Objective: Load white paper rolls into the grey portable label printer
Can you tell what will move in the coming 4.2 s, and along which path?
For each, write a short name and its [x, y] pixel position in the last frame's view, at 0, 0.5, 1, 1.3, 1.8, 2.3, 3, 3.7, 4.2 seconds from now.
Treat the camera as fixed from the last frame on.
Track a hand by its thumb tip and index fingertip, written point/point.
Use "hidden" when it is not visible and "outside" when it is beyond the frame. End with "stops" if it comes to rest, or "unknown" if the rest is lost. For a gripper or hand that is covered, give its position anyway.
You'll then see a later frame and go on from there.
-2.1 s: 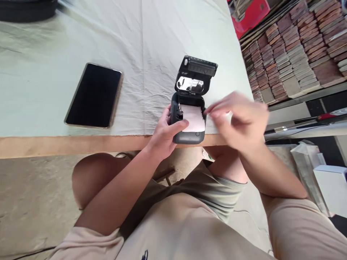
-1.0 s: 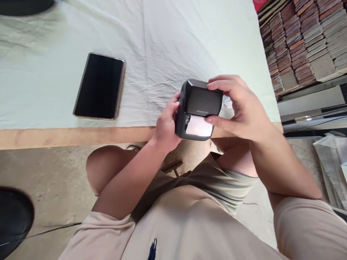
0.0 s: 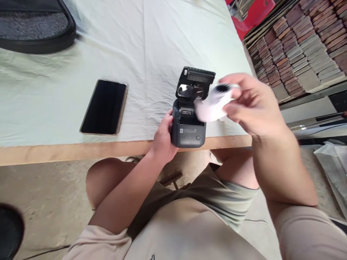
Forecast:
grey portable label printer: [189, 118] [183, 116] [183, 115] [183, 112] [190, 122] [187, 122] [186, 116] [190, 117] [191, 119]
white paper roll with wide black core: [218, 100] [206, 108] [203, 112] stops
white paper roll with narrow core: hidden [232, 113] [226, 113] [236, 112] [197, 115] [190, 124] [224, 113] [224, 113] [242, 106]
left hand: [176, 113]/[179, 114] [167, 114]/[171, 117] [168, 115]/[172, 115] [168, 113]/[174, 114] [185, 115]/[181, 109] [181, 110]/[182, 111] [172, 105]/[186, 106] [180, 103]/[195, 101] [181, 109]/[188, 112]
right hand: [218, 111]/[214, 91] [199, 111]/[207, 96] [218, 117]/[224, 104] [233, 112]/[232, 102] [198, 119]/[183, 105] [192, 126]/[183, 120] [222, 116]/[221, 102] [223, 116]/[220, 102] [229, 115]/[234, 99]

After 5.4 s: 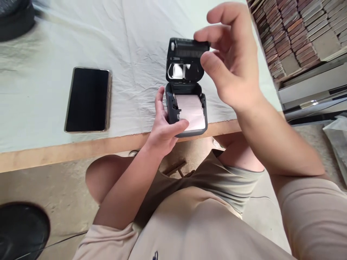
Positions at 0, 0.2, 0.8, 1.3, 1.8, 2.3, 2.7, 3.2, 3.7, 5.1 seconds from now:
grey portable label printer: [186, 104] [186, 106] [188, 109] [187, 102] [186, 104] [184, 99] [184, 96] [175, 97] [174, 99] [188, 106]
white paper roll with wide black core: [201, 92] [201, 92] [201, 92] [201, 92] [201, 92] [201, 92] [201, 92] [193, 98] [198, 101] [228, 111]
white paper roll with narrow core: [189, 108] [192, 118] [192, 125] [187, 101] [187, 102] [231, 90] [224, 89] [229, 88] [237, 87] [237, 87]
left hand: [193, 119]/[164, 83] [194, 120]/[165, 83] [166, 99]/[176, 97] [167, 97]/[175, 97] [165, 96]/[175, 96] [154, 94]/[169, 88] [152, 91]/[169, 87] [144, 96]/[161, 90] [144, 98]/[164, 96] [181, 110]/[177, 101]

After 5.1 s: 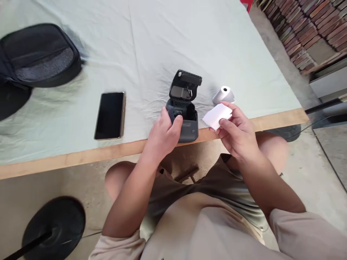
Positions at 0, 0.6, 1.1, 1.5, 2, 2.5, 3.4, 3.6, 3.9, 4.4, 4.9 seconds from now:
grey portable label printer: [183, 116] [176, 109] stops
white paper roll with wide black core: [218, 116] [203, 130] [193, 122] [195, 119] [207, 111] [194, 115] [188, 120] [185, 115] [185, 112] [186, 111] [203, 112]
left hand: [179, 119]/[176, 112] [196, 134]/[207, 125] [181, 122]/[193, 120] [180, 119]/[191, 119] [190, 123]/[202, 127] [218, 144]/[219, 122] [188, 120]/[177, 123] [189, 119]/[176, 117] [185, 118]/[174, 116] [190, 119]/[180, 121] [161, 109]/[157, 126]
right hand: [216, 120]/[218, 106] [205, 129]/[199, 116] [191, 126]/[194, 109] [194, 126]/[196, 108] [208, 116]/[208, 98] [191, 128]/[194, 113] [197, 120]/[185, 105] [193, 121]/[182, 104] [189, 118]/[182, 104] [186, 116]/[186, 109] [202, 111]/[198, 110]

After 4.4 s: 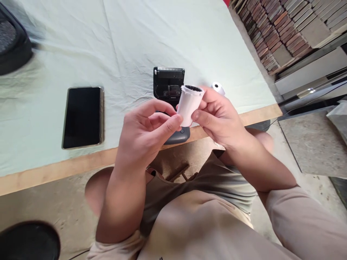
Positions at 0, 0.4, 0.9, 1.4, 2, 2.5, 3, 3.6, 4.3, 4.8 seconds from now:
grey portable label printer: [170, 110] [170, 110] [168, 117] [168, 115] [155, 108] [166, 108] [164, 112] [164, 113] [150, 107] [156, 110]
white paper roll with wide black core: [189, 105] [201, 107] [192, 106] [194, 94] [213, 84] [204, 101] [171, 97] [177, 102] [169, 104] [173, 111]
left hand: [189, 115]/[178, 118] [150, 104]/[146, 125] [161, 100]/[153, 119] [148, 92]/[164, 102] [149, 92]/[162, 94] [161, 96]/[161, 103] [161, 95]/[162, 102] [165, 97]/[168, 97] [159, 97]/[159, 94] [175, 117]/[162, 98]
right hand: [188, 111]/[183, 104] [198, 106]/[192, 106] [188, 106]/[183, 104] [191, 91]/[184, 91] [207, 85]/[220, 60] [195, 117]/[199, 90] [158, 109]/[163, 97] [172, 105]/[174, 107] [172, 106]/[171, 111] [183, 57]/[178, 27]

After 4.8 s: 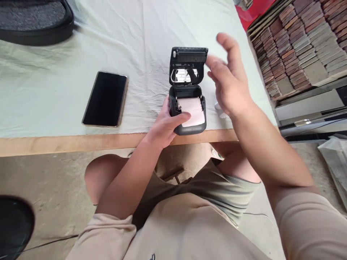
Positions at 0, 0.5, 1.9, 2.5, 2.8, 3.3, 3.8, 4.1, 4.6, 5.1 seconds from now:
white paper roll with wide black core: [191, 110] [195, 124] [185, 98] [190, 102] [231, 77] [219, 101] [214, 105] stops
white paper roll with narrow core: [220, 109] [220, 109] [220, 109] [220, 109] [220, 109] [220, 109] [220, 109] [229, 101] [269, 70] [192, 98]
left hand: [195, 115]/[184, 97] [194, 119]/[183, 92] [173, 94]/[183, 96] [179, 98]/[182, 100] [174, 97]/[184, 98] [170, 96]/[182, 96] [171, 96]/[182, 92] [173, 94]/[183, 90] [175, 95]/[184, 96] [182, 99]/[182, 100]
right hand: [211, 66]/[214, 42] [191, 111]/[189, 92] [196, 96]/[187, 91] [194, 102]/[183, 94] [230, 80]/[228, 58] [212, 105]/[219, 98] [227, 106]/[244, 94] [217, 102]/[223, 95] [233, 91]/[242, 75] [196, 104]/[181, 99]

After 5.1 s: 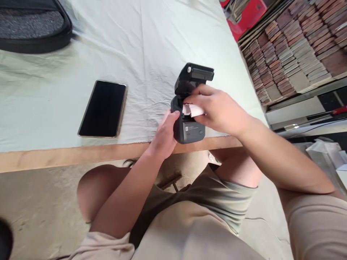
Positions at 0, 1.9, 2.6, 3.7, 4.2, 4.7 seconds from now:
white paper roll with narrow core: [194, 110] [191, 121] [198, 130] [193, 113] [246, 91] [236, 106]
left hand: [181, 108]/[181, 109] [194, 126]/[183, 111] [180, 110]/[184, 106] [178, 101]/[181, 112] [182, 105]/[185, 109] [180, 105]/[184, 108]
right hand: [195, 113]/[180, 107] [204, 70]/[198, 61] [193, 118]/[187, 102] [191, 114]/[189, 108] [235, 96]/[236, 76] [221, 110]/[226, 104]

